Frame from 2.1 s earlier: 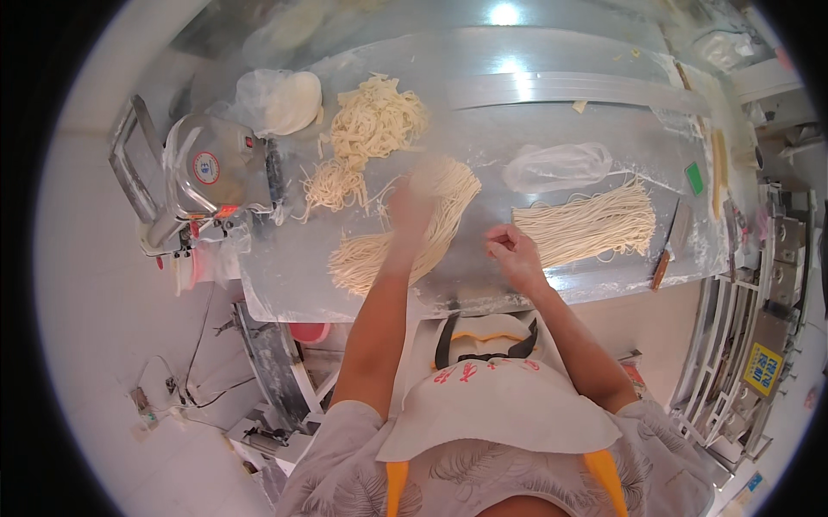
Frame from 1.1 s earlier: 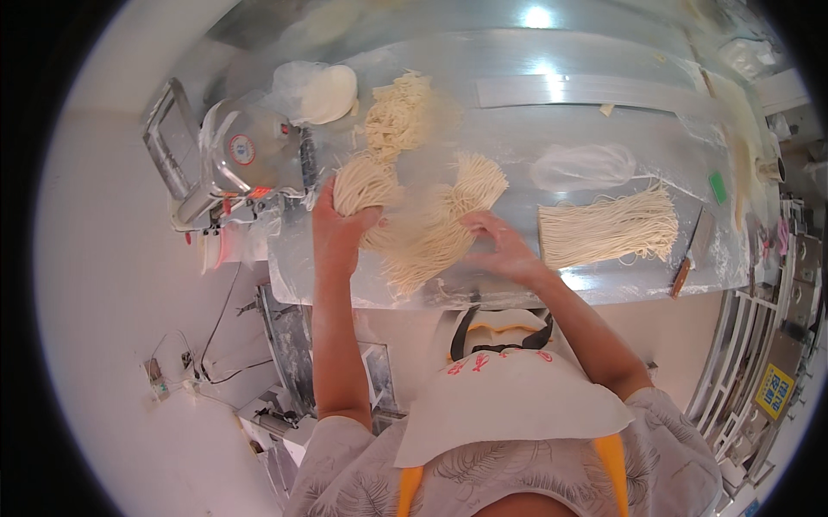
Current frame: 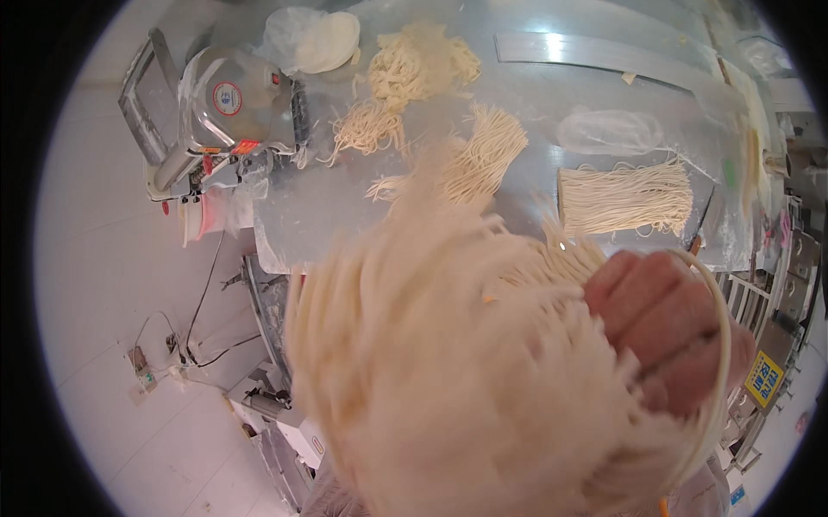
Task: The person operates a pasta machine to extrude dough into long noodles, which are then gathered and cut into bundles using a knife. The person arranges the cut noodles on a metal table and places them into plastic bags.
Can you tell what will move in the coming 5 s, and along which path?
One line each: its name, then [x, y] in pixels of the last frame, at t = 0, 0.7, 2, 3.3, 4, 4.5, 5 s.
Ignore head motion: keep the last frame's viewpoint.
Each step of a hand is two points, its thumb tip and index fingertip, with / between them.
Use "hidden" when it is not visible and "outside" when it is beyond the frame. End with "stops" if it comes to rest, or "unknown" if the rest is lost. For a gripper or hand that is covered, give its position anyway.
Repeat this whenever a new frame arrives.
large bundle of thin noodles: [466, 368] [575, 182] [588, 156] [589, 136] [591, 134] [579, 136] [579, 136]
clear plastic bag: [611, 132] [611, 132] [611, 132] [590, 119] [597, 131] [582, 132] [586, 132]
left hand: [342, 378]/[389, 335] [579, 253]/[550, 126] [601, 230]/[587, 183] [547, 182]/[540, 174] [561, 144]/[559, 148] [497, 141]/[484, 129] [355, 128]/[349, 120]
right hand: [634, 409]/[647, 376] [575, 172]/[580, 144] [606, 171]/[574, 161] [614, 119]/[590, 97] [612, 152]/[631, 138] [650, 125]/[648, 123] [657, 162]/[658, 154]

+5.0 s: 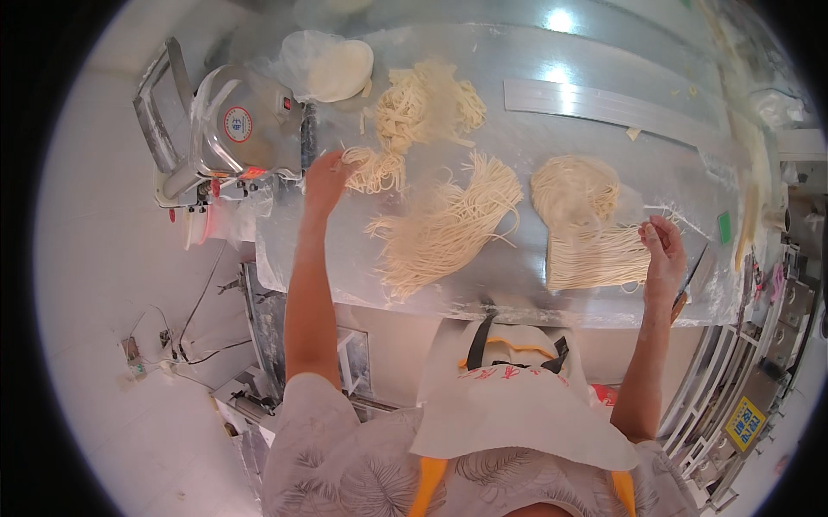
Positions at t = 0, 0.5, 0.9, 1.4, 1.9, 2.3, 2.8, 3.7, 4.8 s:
large bundle of thin noodles: [576, 191] [576, 191] [576, 191] [576, 191] [576, 191] [576, 191] [565, 181] [549, 192] [587, 188]
clear plastic bag: [581, 191] [578, 197] [606, 203] [600, 203] [592, 197] [576, 195] [574, 180] [555, 193] [592, 185]
small handful of thin noodles: [370, 168] [317, 164] [518, 212] [641, 291] [608, 234] [575, 204] hidden hidden hidden
left hand: [356, 165]/[350, 154] [293, 161]/[302, 145] [472, 193]/[487, 161] [570, 260]/[562, 240] [550, 212]/[557, 202] [540, 210]/[544, 192] [549, 145]/[552, 147] [532, 179]/[540, 174] [598, 147]/[603, 144]
right hand: [649, 226]/[651, 217] [631, 211]/[630, 198] [559, 166]/[504, 147] [645, 264]/[630, 260] [610, 208]/[594, 204] [612, 205]/[607, 188] [643, 163]/[640, 169] [588, 208]/[590, 212] [644, 154]/[639, 156]

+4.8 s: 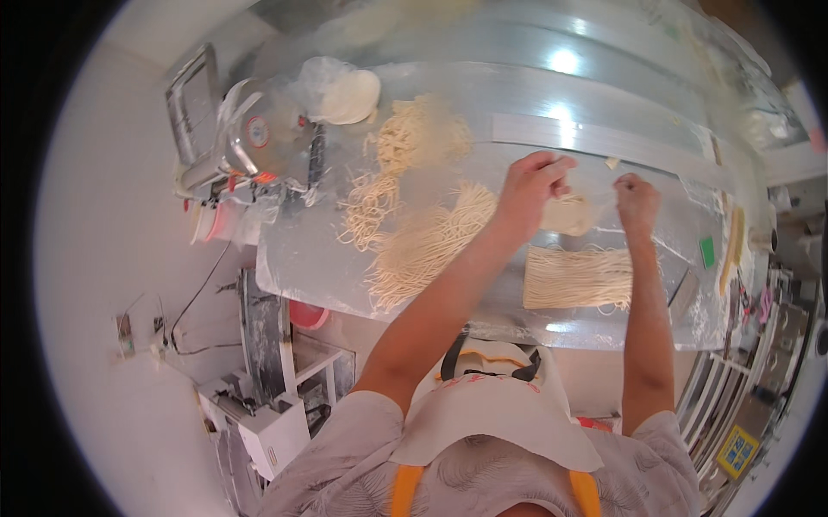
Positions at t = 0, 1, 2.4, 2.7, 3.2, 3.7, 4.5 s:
large bundle of thin noodles: [567, 213] [587, 185] stops
clear plastic bag: [571, 209] [590, 183] stops
small tangle of thin noodles: [369, 209] [382, 232] hidden hidden hidden [285, 246] hidden
clear plastic bag: hidden hidden [201, 149] [199, 150] [143, 231] [224, 293] [388, 240]
left hand: [564, 168]/[571, 166] [415, 220]/[413, 214] [221, 211]/[217, 197] [202, 155]/[201, 154] [140, 236]/[139, 216] [227, 255]/[238, 236] [343, 247]/[342, 241]
right hand: [621, 182]/[618, 183] [491, 301]/[492, 286] [318, 271]/[321, 263] [317, 273]/[320, 265] [272, 256]/[276, 250] [245, 268]/[252, 261] [466, 280]/[470, 270]

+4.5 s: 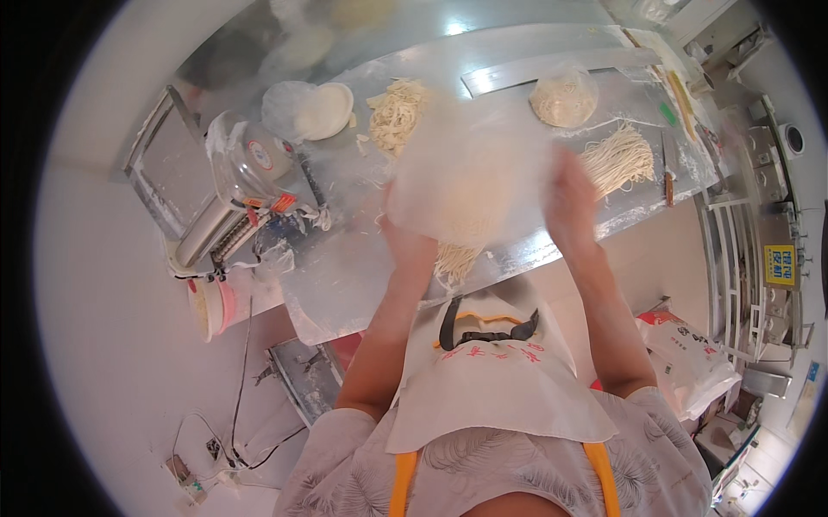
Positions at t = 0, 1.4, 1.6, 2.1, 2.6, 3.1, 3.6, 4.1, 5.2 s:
small tangle of thin noodles: hidden [484, 150] [499, 134] [449, 169] [469, 184] [471, 185] [471, 187] [460, 194] [404, 138]
clear plastic bag: [472, 178] [428, 158] [434, 167] [430, 172] [454, 187] [461, 184] [460, 185] [451, 189] [383, 155]
large bundle of thin noodles: [466, 226] [466, 226] [466, 226] [466, 226] [466, 226] [466, 226] [466, 226] [466, 226] [490, 196]
left hand: [424, 211]/[420, 206] [385, 174]/[390, 181] [402, 179]/[400, 185] [409, 180]/[408, 193] [417, 186]/[414, 201] [426, 181]/[424, 191] [445, 187]/[446, 191] [433, 181]/[435, 187] [464, 198]/[440, 179]
right hand: [542, 192]/[539, 183] [486, 146]/[476, 146] [493, 113]/[477, 115] [449, 156]/[450, 154] [499, 184]/[511, 175] [500, 198]/[503, 192] [479, 135]/[476, 140] [470, 176]/[466, 170] [512, 199]/[521, 204]

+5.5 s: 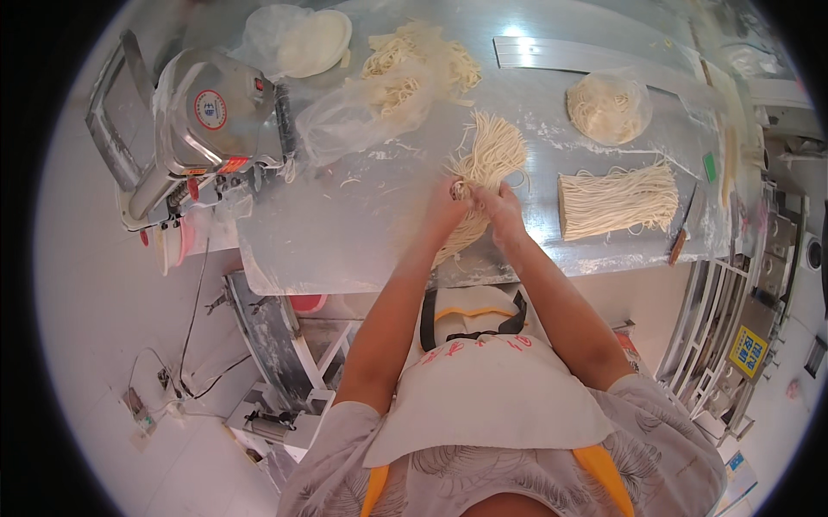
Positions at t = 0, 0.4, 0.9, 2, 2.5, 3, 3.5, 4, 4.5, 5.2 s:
clear plastic bag: [362, 119] [362, 119] [362, 119] [362, 119] [362, 119] [362, 119] [349, 115] [400, 117] [379, 130] [380, 140]
large bundle of thin noodles: [481, 174] [494, 182] [522, 190] [535, 139] [488, 192] [490, 192] [397, 104] [397, 117] [373, 134] [378, 140]
left hand: [474, 201]/[467, 177] [480, 216]/[479, 184] [449, 221]/[445, 197] [505, 188]/[553, 164] [465, 175]/[482, 148] [489, 209]/[454, 146] [324, 119]/[315, 127] [343, 162]/[344, 146] [312, 147]/[314, 136] [341, 191]/[339, 184]
right hand: [476, 185]/[478, 181] [497, 193]/[497, 172] [527, 204]/[533, 167] [544, 158]/[550, 89] [520, 228]/[523, 162] [518, 169]/[466, 157] [417, 81]/[350, 73] [379, 122]/[377, 110] [468, 147]/[480, 125] [495, 204]/[500, 191]

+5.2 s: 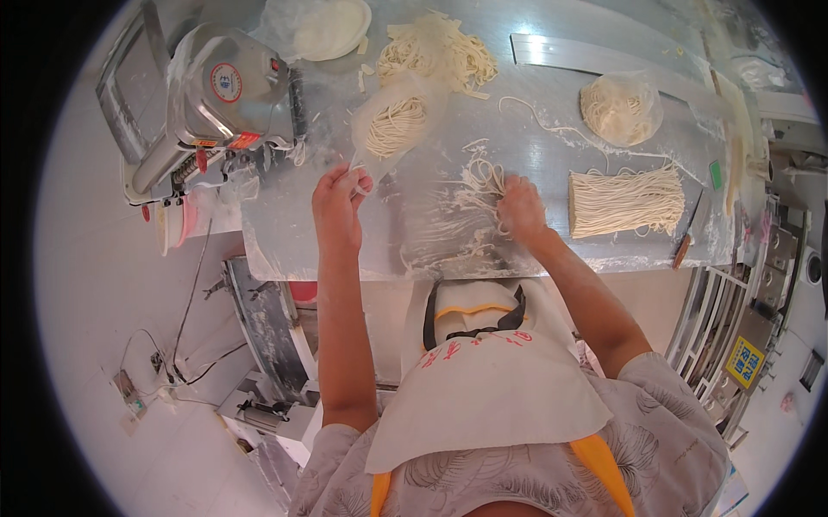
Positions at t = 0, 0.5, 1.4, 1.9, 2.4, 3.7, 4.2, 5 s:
clear plastic bag: [395, 125] [390, 126] [392, 131] [403, 124] [400, 125] [460, 177] [459, 180] [503, 189]
large bundle of thin noodles: [396, 124] [396, 124] [382, 132] [499, 188] stops
few loose noodle strands: [488, 187] [486, 187] [404, 118] hidden hidden hidden hidden hidden
thin bunch of straight noodles: hidden hidden hidden hidden hidden [648, 190] [635, 190] [765, 181]
left hand: [354, 173]/[351, 166] [364, 169]/[374, 164] [348, 160]/[352, 140] [369, 158]/[379, 147] [365, 161]/[374, 149] [381, 184]/[390, 182] [396, 191]/[406, 188] [541, 220]/[511, 149]
right hand: [505, 199]/[510, 186] [505, 201]/[507, 197] [443, 121]/[450, 109] [486, 171]/[494, 167] [474, 180]/[481, 178] [548, 162]/[546, 159] [612, 198]/[611, 184] [785, 198]/[768, 180]

